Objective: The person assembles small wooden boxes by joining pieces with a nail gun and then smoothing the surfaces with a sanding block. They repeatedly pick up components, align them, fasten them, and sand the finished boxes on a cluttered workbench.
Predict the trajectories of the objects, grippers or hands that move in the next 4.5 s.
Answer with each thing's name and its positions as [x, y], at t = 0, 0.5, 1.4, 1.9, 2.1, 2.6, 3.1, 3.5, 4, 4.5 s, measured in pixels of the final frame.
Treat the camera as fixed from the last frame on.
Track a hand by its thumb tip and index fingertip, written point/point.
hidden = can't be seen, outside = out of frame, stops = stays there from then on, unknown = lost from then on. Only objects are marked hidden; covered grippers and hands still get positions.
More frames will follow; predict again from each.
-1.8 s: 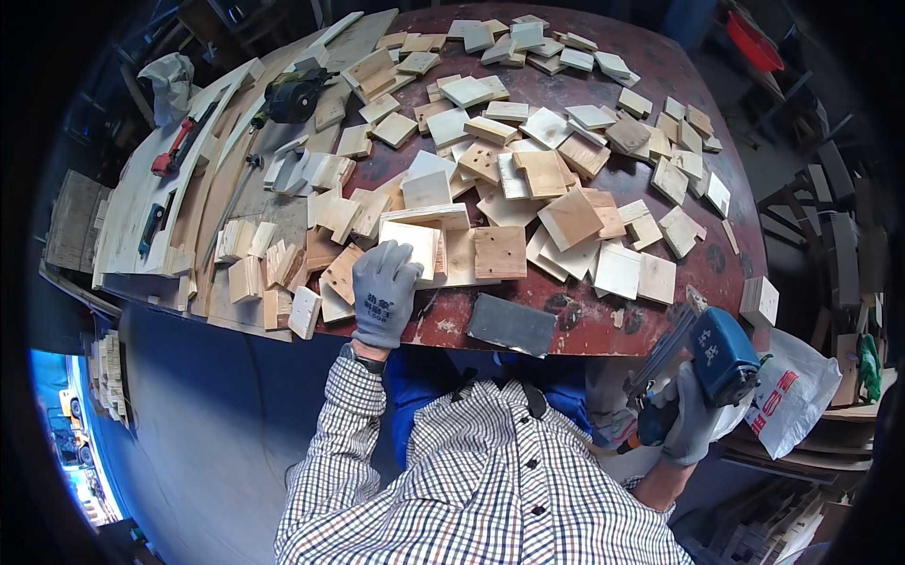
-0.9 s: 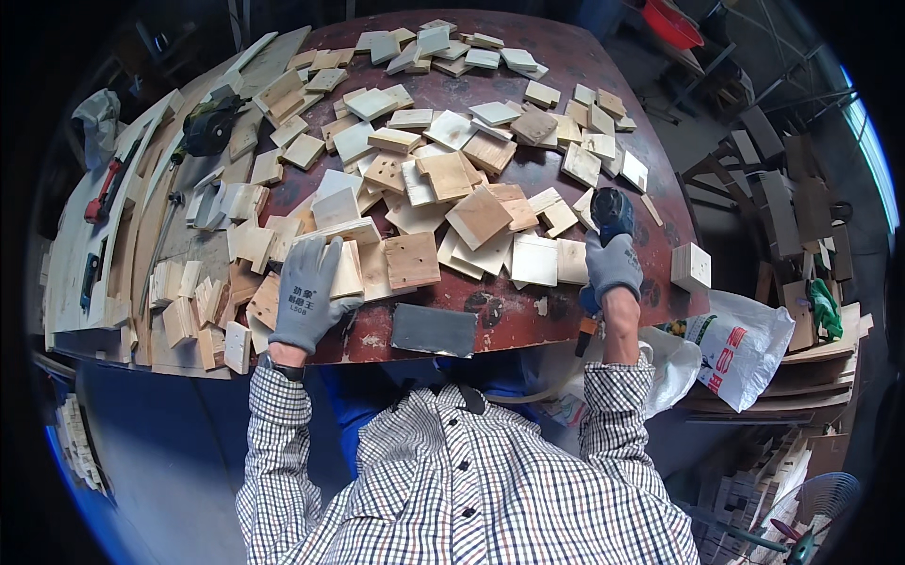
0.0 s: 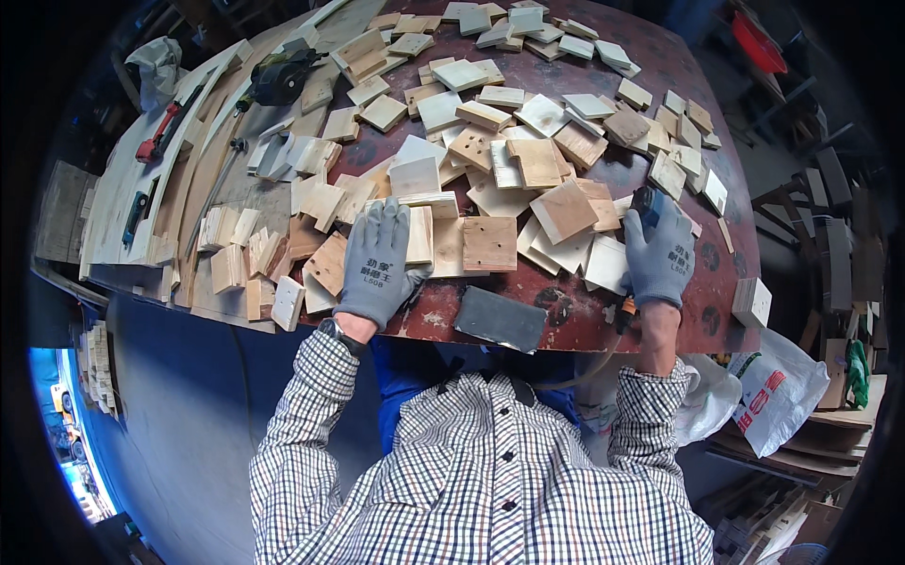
pale square wood block: [407, 234] [403, 235] [409, 229] [404, 228] [404, 223] [419, 240] [378, 275] [368, 301] [282, 329] [301, 339]
plain brown square wood block: hidden [406, 265] [409, 260] [410, 258] [410, 248] [445, 251] [400, 281] [396, 302] [309, 333] [328, 345]
reddish wood block with dark nail holes: [489, 244] [479, 240] [492, 240] [486, 246] [487, 243] [520, 281] [485, 293] [469, 312] [404, 242] [413, 240]
left hand: [423, 266]/[403, 207] [405, 264]/[348, 223] [405, 264]/[406, 207] [387, 260]/[403, 212] [386, 257]/[399, 212] [411, 291]/[399, 236] [392, 320]/[355, 267] [382, 334]/[335, 292] [300, 367]/[286, 351] [315, 372]/[307, 360]
right hand: [625, 216]/[662, 195] [447, 252]/[452, 197] [498, 274]/[492, 214] [493, 277]/[487, 219] [490, 273]/[488, 219] [534, 343]/[519, 238] [509, 367]/[485, 247] [496, 388]/[466, 259] [421, 268]/[404, 215] [430, 271]/[446, 219]

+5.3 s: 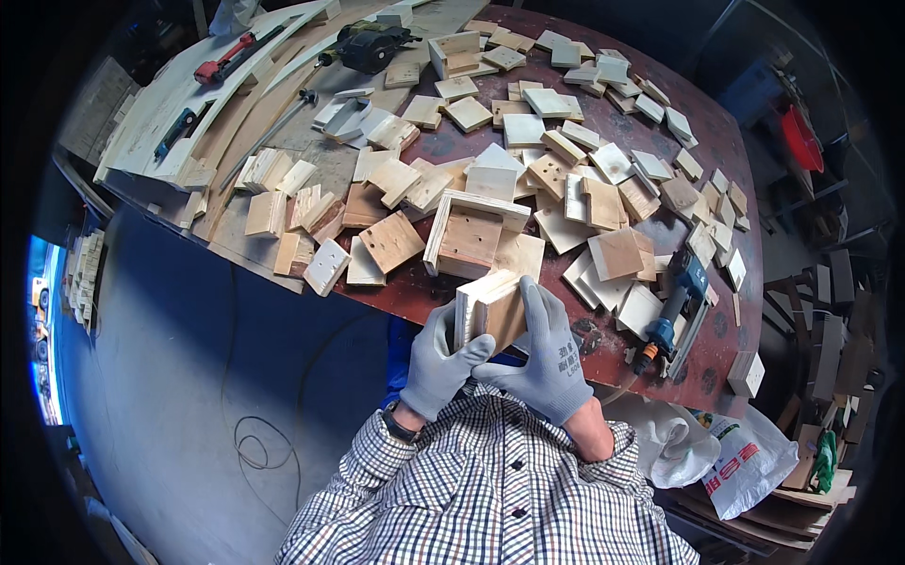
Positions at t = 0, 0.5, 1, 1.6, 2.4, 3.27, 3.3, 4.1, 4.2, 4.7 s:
pale square wood block: [475, 302] [492, 312] [426, 301] [456, 302] [420, 313] [413, 312] [417, 312] [522, 255] [522, 248] [477, 238]
plain brown square wood block: [502, 314] [565, 295] [559, 293] [570, 283] stops
beige wood block with rough edge: [427, 188] [427, 188] [427, 188] [427, 188] [466, 149] [465, 140] [456, 139] [429, 151] stops
left hand: [494, 339]/[469, 306] [480, 334]/[477, 312] [414, 318]/[419, 303] [441, 321]/[446, 292] [407, 331]/[412, 301] [398, 336]/[412, 304] [400, 337]/[414, 305] [465, 287]/[451, 233] [461, 281]/[417, 224] [471, 273]/[455, 236]
right hand: [480, 372]/[529, 281] [559, 328]/[578, 262] [576, 311]/[546, 275] [483, 202]/[483, 172] [467, 180]/[490, 143] [451, 165]/[494, 145] [440, 162]/[482, 143] [542, 279]/[542, 265] [541, 268]/[541, 258] [490, 257]/[503, 260]

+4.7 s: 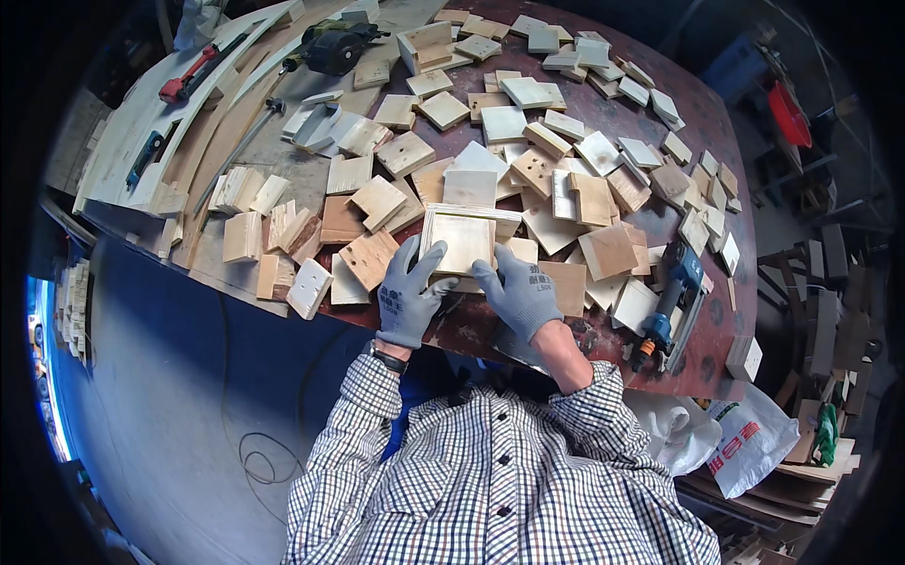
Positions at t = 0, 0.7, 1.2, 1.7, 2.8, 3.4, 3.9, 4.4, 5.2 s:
pale square wood block: [461, 244] [461, 246] [463, 246] [487, 261] [458, 244] [451, 240] [451, 239] [456, 227] [629, 344]
left hand: [458, 281]/[438, 244] [458, 279]/[430, 238] [459, 280]/[429, 236] [459, 278]/[429, 235] [455, 280]/[449, 236] [450, 276]/[438, 233] [440, 275]/[439, 233] [443, 257]/[440, 221] [494, 326]/[466, 290]
right hand: [477, 264]/[490, 263] [478, 282]/[483, 246] [485, 279]/[496, 223] [475, 300]/[525, 246] [473, 286]/[493, 244] [471, 287]/[490, 240] [488, 292]/[487, 237] [489, 292]/[487, 236] [633, 348]/[639, 334]

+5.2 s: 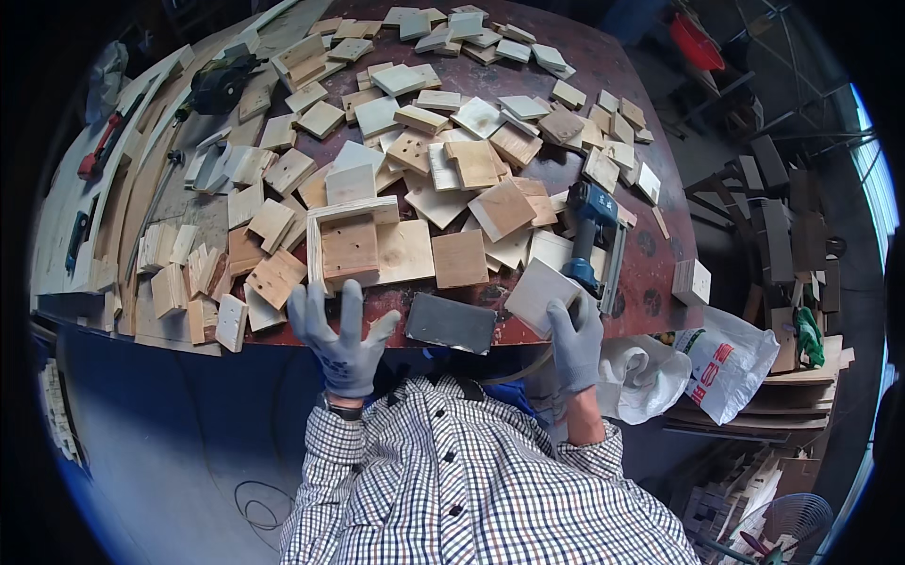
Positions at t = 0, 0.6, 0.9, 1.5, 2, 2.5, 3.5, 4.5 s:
pale square wood block: [543, 298] [522, 298] stops
left hand: [400, 314]/[356, 284] [375, 276]/[290, 250] [375, 276]/[294, 250] [377, 277]/[328, 247] [370, 276]/[318, 247] [373, 274]/[323, 243] [376, 276]/[322, 247] [359, 277]/[305, 254]
right hand: [555, 302]/[561, 287] [559, 270]/[570, 256] [549, 231]/[555, 216] [385, 276]/[391, 259] [385, 281]/[388, 249] [393, 274]/[389, 254] [383, 283]/[380, 263] [381, 257]/[369, 233]

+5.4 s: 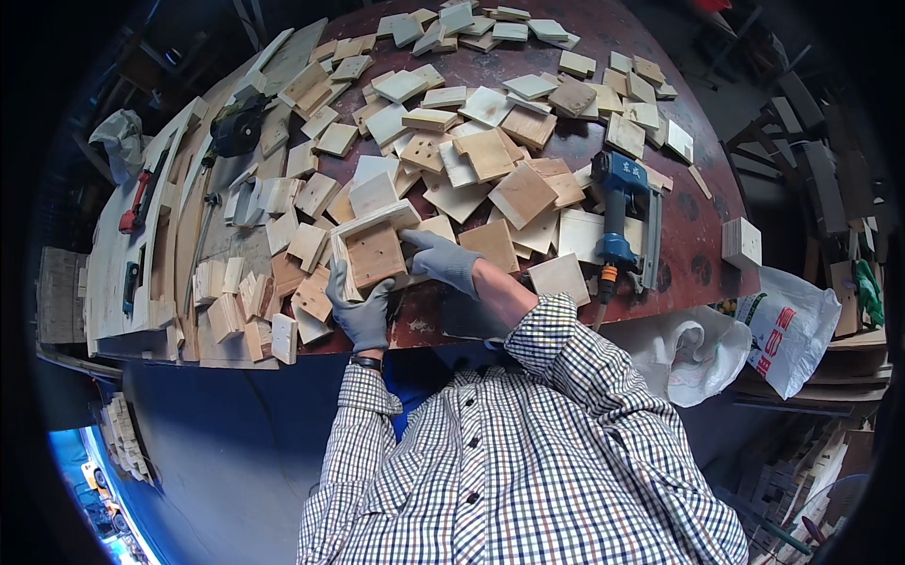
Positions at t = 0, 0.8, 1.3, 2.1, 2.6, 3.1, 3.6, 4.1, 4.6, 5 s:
blue pneumatic nail gun: [624, 212] [624, 212] [624, 212] [624, 212] [634, 198] [650, 182] [411, 205] stops
left hand: [392, 281]/[340, 266] [408, 273]/[356, 255] [409, 272]/[358, 253] [400, 279]/[350, 264] [405, 277]/[353, 262] [409, 276]/[356, 258] [411, 274]/[359, 258] [412, 275]/[359, 255] [415, 277]/[360, 258] [417, 280]/[361, 261]
right hand: [415, 267]/[401, 234] [418, 256]/[417, 226] [416, 251]/[410, 245] [502, 209]/[516, 189] [607, 208]/[638, 206] [631, 183]/[634, 171] [407, 225]/[414, 214] [410, 231]/[427, 226] [417, 231]/[421, 221] [416, 231]/[417, 218]

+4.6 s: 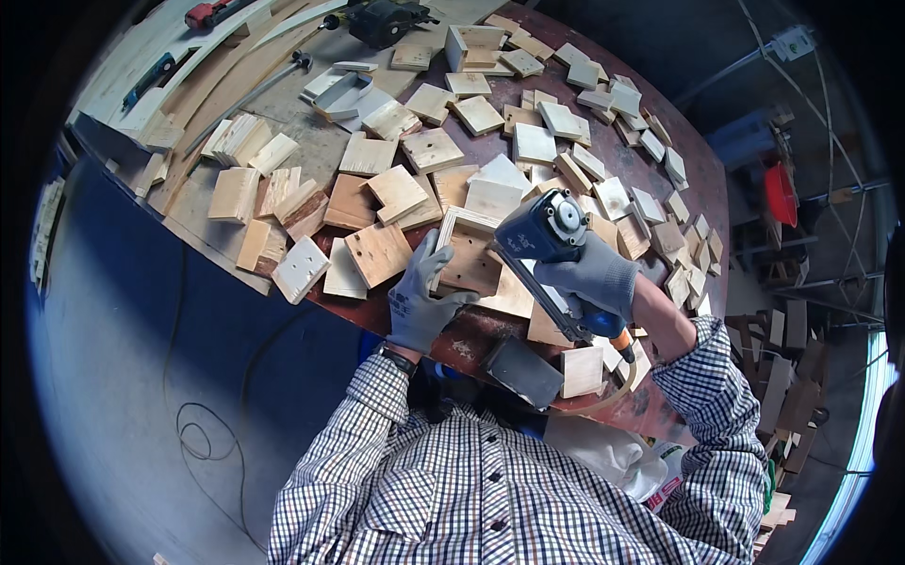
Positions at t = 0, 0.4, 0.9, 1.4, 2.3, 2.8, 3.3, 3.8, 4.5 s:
blue pneumatic nail gun: [552, 254] [553, 254] [539, 258] [524, 267] [664, 405] [665, 410] stops
pale square wood block: [581, 371] [581, 371] [581, 371] [581, 371] [581, 371] [581, 371] [583, 364] [500, 274] [471, 247]
left hand: [478, 298]/[447, 248] [478, 301]/[447, 252] [479, 296]/[447, 246] [481, 298]/[449, 249] [477, 346]/[477, 325] [490, 357]/[506, 336] [564, 391]/[594, 347] [480, 302]/[528, 249] [452, 279]/[492, 237]
right hand: [542, 276]/[540, 265] [542, 276]/[538, 260] [525, 280]/[525, 273] [514, 296]/[509, 277] [653, 392]/[654, 395] [651, 409]/[651, 402] [649, 414]/[647, 409] stops

